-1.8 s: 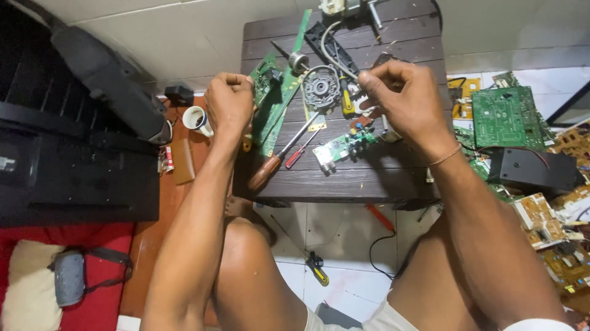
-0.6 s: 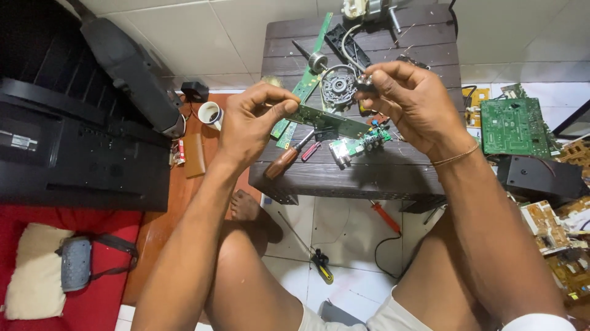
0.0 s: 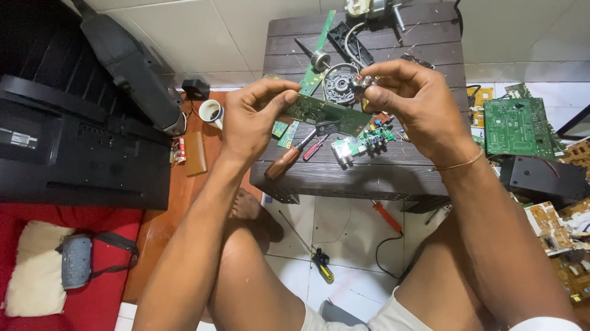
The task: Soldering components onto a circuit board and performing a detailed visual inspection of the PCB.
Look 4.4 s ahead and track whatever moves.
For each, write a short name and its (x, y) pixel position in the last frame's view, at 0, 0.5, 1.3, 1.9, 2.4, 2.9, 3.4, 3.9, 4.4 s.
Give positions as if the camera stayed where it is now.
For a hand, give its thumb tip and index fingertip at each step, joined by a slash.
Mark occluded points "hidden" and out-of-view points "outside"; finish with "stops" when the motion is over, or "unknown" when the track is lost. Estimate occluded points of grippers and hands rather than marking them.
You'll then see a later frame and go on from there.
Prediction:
green circuit board with black capacitor: (324, 113) (321, 114) (317, 107) (323, 107) (315, 89) (307, 87) (307, 81) (304, 81) (315, 89)
black RCA jack connector block: (363, 84) (357, 85) (358, 89) (357, 87) (356, 81) (346, 93) (341, 97) (350, 84) (372, 67)
left hand: (295, 93)/(299, 88) (293, 91)/(299, 88) (282, 91)/(286, 87) (287, 94)/(290, 90) (289, 81)/(289, 64) (306, 81)/(301, 70) (302, 82)/(289, 64) (300, 79)/(289, 71) (314, 84)/(308, 75)
right hand: (364, 96)/(363, 77) (364, 87)/(360, 83) (364, 88)/(364, 89) (365, 86)/(366, 84) (362, 89)/(364, 80) (344, 103)/(357, 86) (346, 101)/(353, 89) (351, 90)/(361, 77) (368, 76)/(389, 63)

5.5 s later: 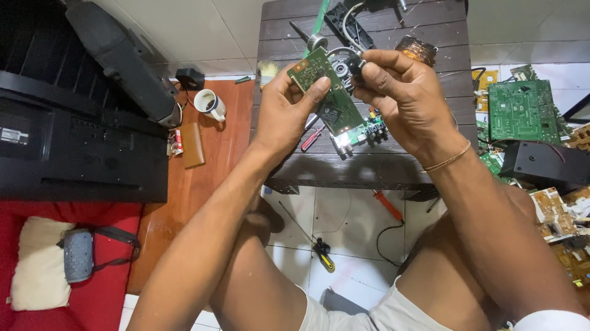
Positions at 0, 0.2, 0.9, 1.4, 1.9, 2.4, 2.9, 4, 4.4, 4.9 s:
green circuit board with black capacitor: (325, 93) (327, 95) (329, 100) (327, 103) (326, 103) (281, 112) (289, 110) (329, 115) (325, 108) (325, 109)
black RCA jack connector block: (355, 66) (352, 70) (347, 75) (345, 80) (357, 69) (353, 80) (356, 79) (353, 85) (355, 82) (352, 80)
left hand: (327, 79)/(326, 63) (330, 81)/(331, 69) (334, 83)/(336, 67) (335, 81)/(332, 67) (331, 81)/(335, 67) (291, 70)/(304, 86) (296, 67)/(310, 93) (334, 84)/(340, 72) (334, 84)/(333, 77) (336, 83)/(335, 79)
right hand: (367, 69)/(366, 56) (363, 73)/(365, 64) (355, 77)/(359, 67) (351, 76)/(349, 68) (366, 71)/(363, 61) (366, 77)/(352, 73) (373, 79)/(357, 71) (363, 86)/(350, 75) (360, 85)/(357, 72) (360, 79)/(351, 72)

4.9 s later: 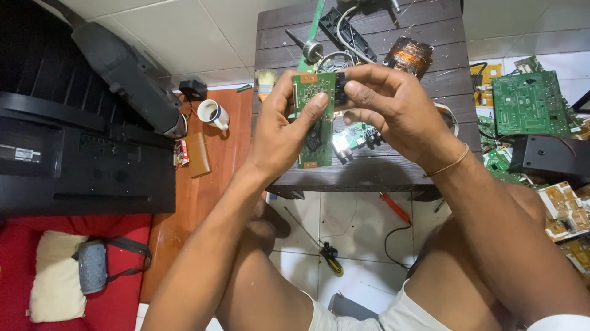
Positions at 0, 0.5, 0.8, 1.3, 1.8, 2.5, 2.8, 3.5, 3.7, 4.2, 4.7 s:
green circuit board with black capacitor: (314, 120) (309, 117) (306, 116) (308, 119) (309, 123) (309, 126) (307, 126) (307, 124) (304, 119) (293, 106) (281, 93)
black RCA jack connector block: (340, 89) (337, 84) (337, 85) (335, 90) (337, 89) (339, 89) (332, 99) (346, 85) (345, 82) (341, 84) (346, 88)
left hand: (323, 94)/(323, 90) (317, 91)/(317, 84) (316, 93)/(317, 83) (315, 95)/(318, 83) (320, 99)/(321, 92) (327, 109)/(333, 103) (324, 107)/(331, 101) (310, 91)/(322, 87) (296, 85)/(315, 86) (279, 77)/(296, 76) (261, 69)/(273, 65)
right hand: (347, 89)/(339, 81) (342, 93)/(342, 76) (345, 89)/(340, 76) (341, 93)/(338, 82) (343, 85)/(338, 77) (347, 84)/(339, 80) (341, 94)/(335, 84) (359, 71)/(354, 71) (359, 75)/(353, 67) (354, 83)/(345, 74) (358, 84)/(348, 78)

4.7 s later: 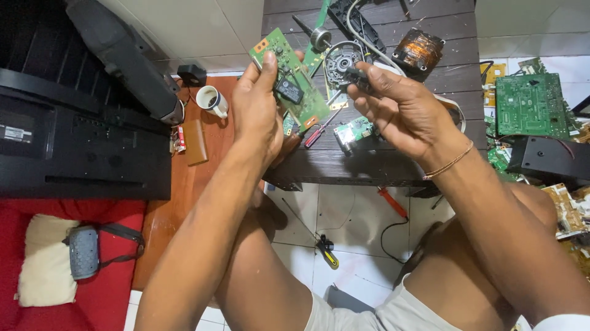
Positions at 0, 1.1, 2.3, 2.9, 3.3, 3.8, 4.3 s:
green circuit board with black capacitor: (289, 81) (293, 66) (334, 70) (335, 74) (337, 83) (338, 82) (327, 81)
black RCA jack connector block: (358, 78) (344, 89) (392, 96) (399, 93) (405, 84) (413, 79) (414, 77)
left hand: (271, 53)/(282, 51) (268, 57)/(235, 70) (317, 64)/(301, 76) (319, 67)/(302, 73) (323, 77)/(304, 69) (313, 79)/(303, 60) (303, 73)/(291, 59)
right hand: (372, 74)/(360, 68) (349, 99)/(344, 73) (346, 94)/(356, 61) (352, 88)/(359, 66) (364, 76)/(367, 60) (362, 79)/(377, 54) (408, 60)/(397, 40)

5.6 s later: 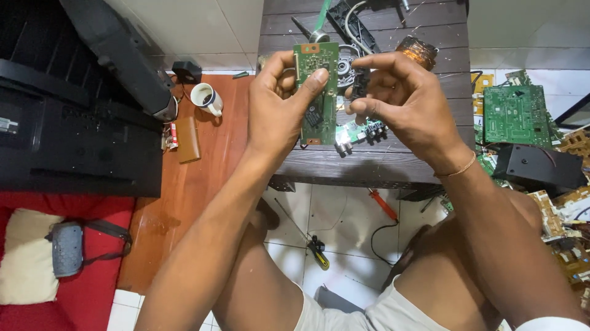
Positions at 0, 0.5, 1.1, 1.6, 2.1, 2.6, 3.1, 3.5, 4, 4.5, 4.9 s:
green circuit board with black capacitor: (317, 94) (319, 99) (324, 102) (325, 105) (322, 108) stops
black RCA jack connector block: (360, 84) (350, 86) (352, 83) (354, 86) (351, 88) (352, 88) (351, 85) (349, 87) (351, 87) (352, 89) (351, 92)
left hand: (325, 73)/(317, 61) (327, 76)/(323, 64) (331, 79)/(328, 66) (332, 79)/(333, 69) (329, 81)/(331, 73) (327, 79)/(331, 78) (327, 76)/(332, 74) (325, 77)/(333, 75) (329, 76)/(334, 72) (329, 77)/(331, 69) (344, 84)/(332, 70)
right hand: (349, 105)/(353, 65) (350, 104)/(345, 65) (347, 103)/(351, 66) (352, 104)/(354, 69) (347, 107)/(353, 72) (351, 104)/(353, 72) (354, 101)/(348, 68) stops

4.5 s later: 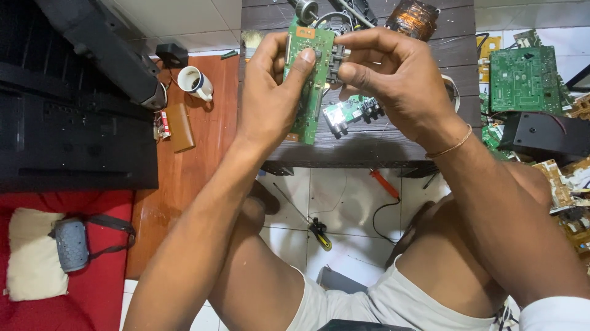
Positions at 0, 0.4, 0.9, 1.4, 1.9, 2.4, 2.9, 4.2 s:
green circuit board with black capacitor: (307, 85) (305, 89) (307, 96) (305, 98) (305, 95) (307, 96) (304, 99) (301, 93)
left hand: (310, 51)/(312, 42) (326, 58)/(314, 43) (331, 59)/(326, 50) (325, 55)/(331, 54) (321, 44)/(333, 51) (324, 50)/(333, 51) (325, 51)/(335, 53) (310, 51)/(315, 45)
right hand: (340, 73)/(336, 44) (342, 73)/(338, 49) (346, 66)/(337, 51) (341, 57)/(331, 60) (342, 60)/(334, 57) (341, 64)/(336, 50) (340, 64)/(337, 52) (348, 58)/(345, 51)

